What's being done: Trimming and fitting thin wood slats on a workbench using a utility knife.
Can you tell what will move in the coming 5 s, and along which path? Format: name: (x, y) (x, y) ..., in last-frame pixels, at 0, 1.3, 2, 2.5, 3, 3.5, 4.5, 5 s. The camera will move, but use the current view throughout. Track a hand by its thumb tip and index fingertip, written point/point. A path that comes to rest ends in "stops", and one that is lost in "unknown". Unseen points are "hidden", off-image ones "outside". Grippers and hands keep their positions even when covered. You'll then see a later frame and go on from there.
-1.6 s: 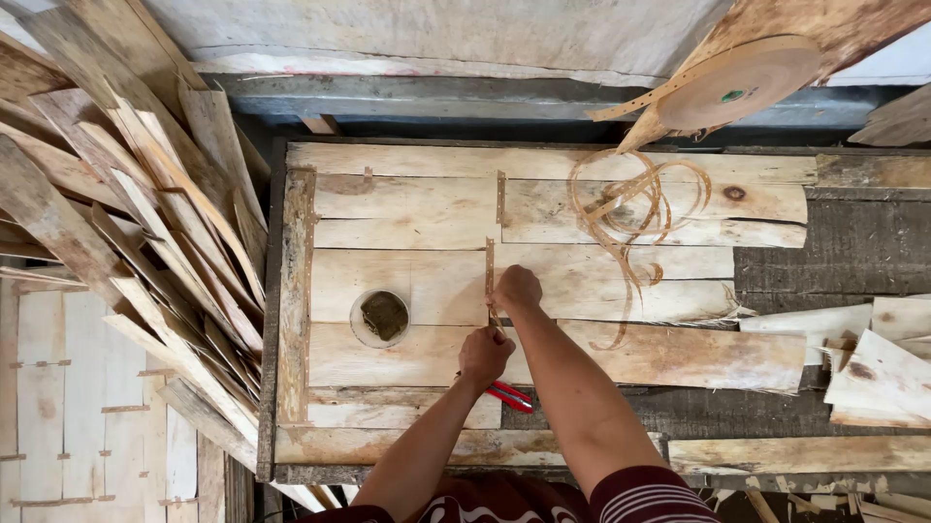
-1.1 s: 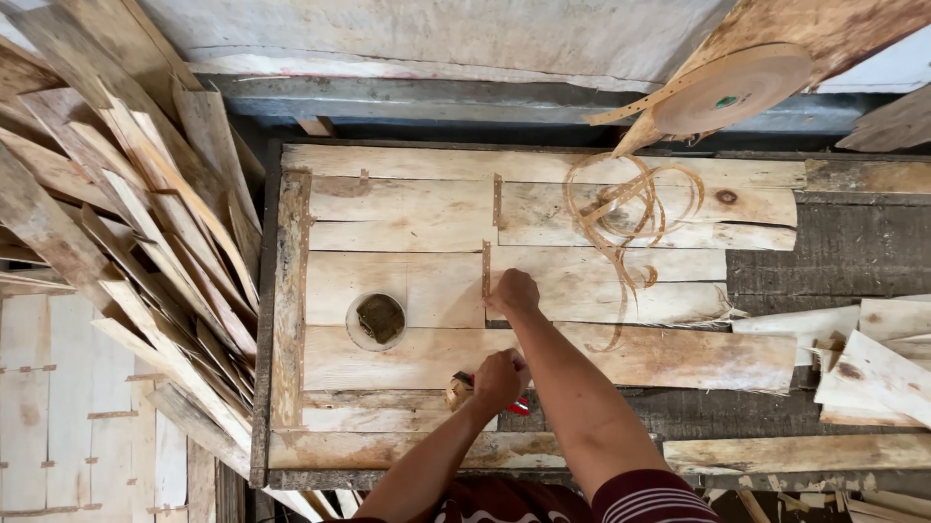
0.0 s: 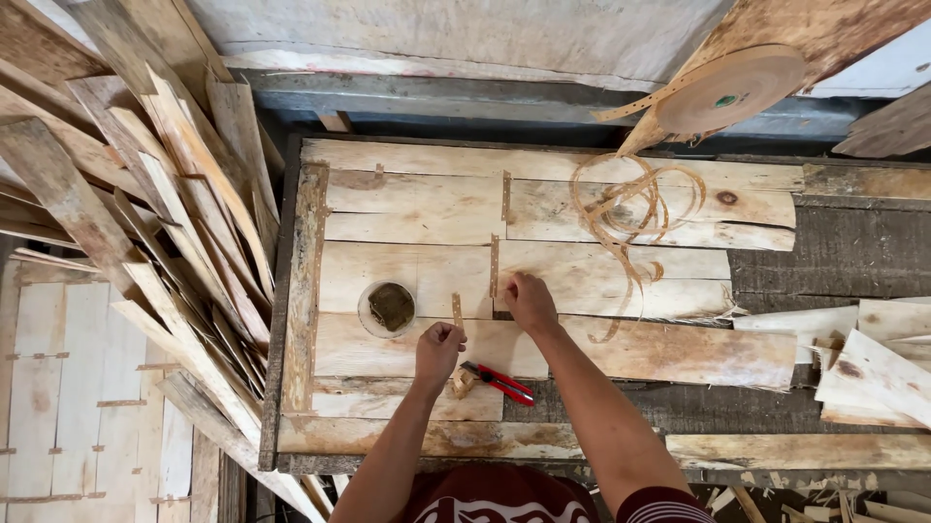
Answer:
short strip of brown paper tape: (457, 309) (397, 312) (397, 315) (420, 302) (487, 298) (514, 278) (509, 253) (506, 255)
left hand: (459, 328)/(461, 335) (396, 328)/(402, 340) (400, 322)/(401, 338) (413, 327)/(420, 337) (482, 320)/(487, 328) (491, 262)/(489, 242) (495, 248)/(496, 221) (498, 246)/(504, 238)
right hand: (507, 291)/(512, 288) (402, 300)/(419, 275) (397, 308)/(425, 283) (432, 269)/(425, 272) (490, 286)/(491, 289) (519, 264)/(522, 263) (515, 238)/(516, 235) (518, 242)/(522, 241)

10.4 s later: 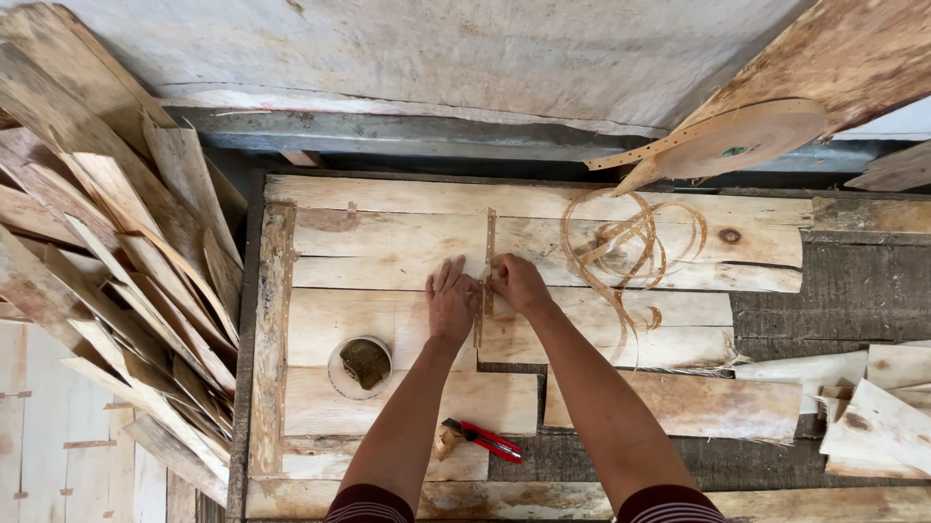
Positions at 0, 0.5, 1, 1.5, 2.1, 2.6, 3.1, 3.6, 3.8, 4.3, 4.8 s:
short strip of brown paper tape: (489, 295) (488, 300) (493, 304) (486, 325) (476, 352) (457, 335) (463, 333) (466, 335) (467, 336) (449, 344) (384, 368)
left hand: (474, 297)/(474, 289) (496, 317)/(494, 332) (507, 319)/(502, 326) (531, 348)/(526, 353) (487, 350)/(482, 359) (458, 350)/(459, 360) (461, 347)/(461, 357) (468, 349)/(467, 359) (468, 348)/(467, 359) (449, 360)/(451, 369) (388, 388)/(397, 390)
right hand: (489, 285)/(504, 273) (486, 288)/(505, 275) (485, 291)/(504, 278) (486, 289)/(502, 274) (485, 289)/(499, 274) (498, 306)/(489, 274) (500, 305)/(493, 271) (503, 310)/(496, 278) (496, 313)/(487, 281) (503, 294)/(496, 273) (417, 343)/(415, 324)

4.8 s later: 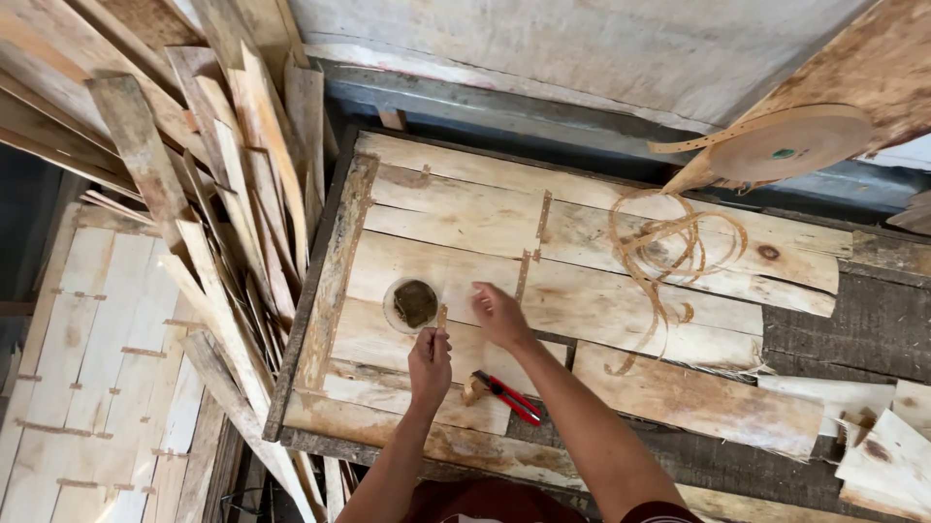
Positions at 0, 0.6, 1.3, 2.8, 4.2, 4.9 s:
small clear bowl with dark sponge: (412, 305) (433, 305) (573, 309) (572, 301) stops
short strip of brown paper tape: (441, 315) (451, 315) (561, 317) (569, 306) (480, 307) (478, 294)
left hand: (441, 333)/(448, 338) (436, 328)/(437, 332) (544, 317)/(540, 316) (554, 310)/(549, 310) (469, 316)/(466, 318) (443, 300)/(441, 275)
right hand: (473, 300)/(473, 284) (458, 313)/(464, 294) (593, 322)/(600, 310) (569, 299)/(593, 305) (497, 299)/(499, 293) (486, 285)/(490, 286)

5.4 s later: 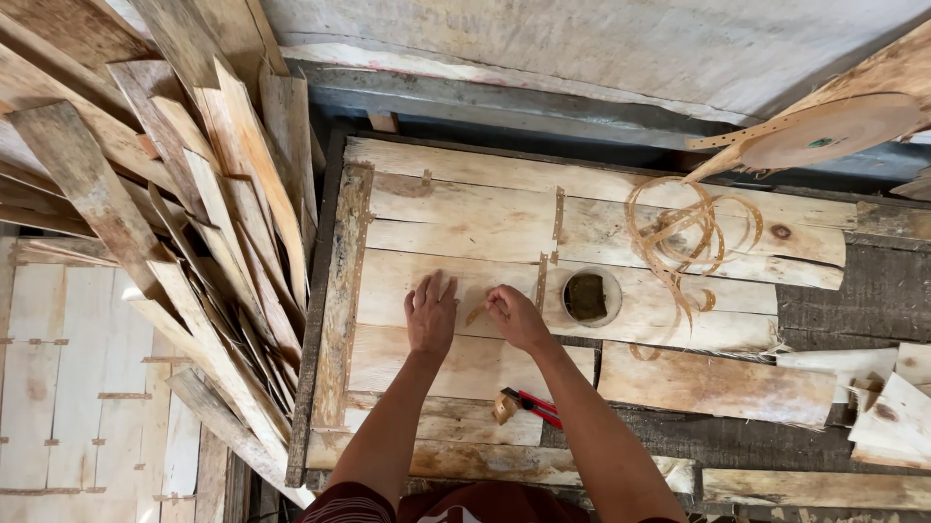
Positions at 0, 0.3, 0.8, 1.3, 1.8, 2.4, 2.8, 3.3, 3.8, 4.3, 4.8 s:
short strip of brown paper tape: (477, 311) (477, 314) (474, 301) (461, 271) stops
left hand: (456, 304)/(452, 278) (455, 286)/(449, 282) (453, 285)/(452, 258) stops
right hand: (487, 305)/(491, 302) (487, 307)/(492, 304) (482, 292)/(489, 290) (464, 258)/(469, 255) (461, 254)/(466, 252) (461, 253)/(466, 250) (462, 253)/(466, 250) (466, 245)/(475, 236) (458, 246)/(473, 239) (458, 249)/(474, 241) (457, 261)/(474, 243)

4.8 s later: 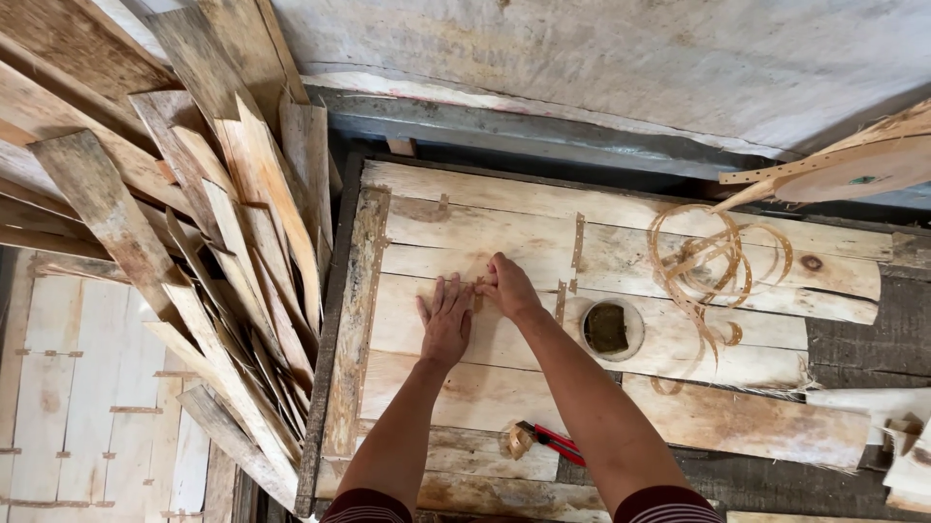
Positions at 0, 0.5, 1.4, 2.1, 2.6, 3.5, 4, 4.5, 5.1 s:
left hand: (467, 313)/(470, 284) (467, 313)/(469, 284) (464, 313)/(468, 283) (465, 315)/(468, 285) (467, 316)/(463, 310) (482, 310)/(479, 318) (500, 328)/(498, 326) (485, 332)/(480, 327) (467, 350)/(465, 345)
right hand: (477, 290)/(494, 271) (475, 292)/(494, 271) (473, 287)/(492, 271) (475, 277)/(491, 273) (474, 294)/(492, 273) (472, 291)/(488, 270) (475, 295)/(493, 269) (471, 296)/(488, 275) (498, 303)/(491, 290)

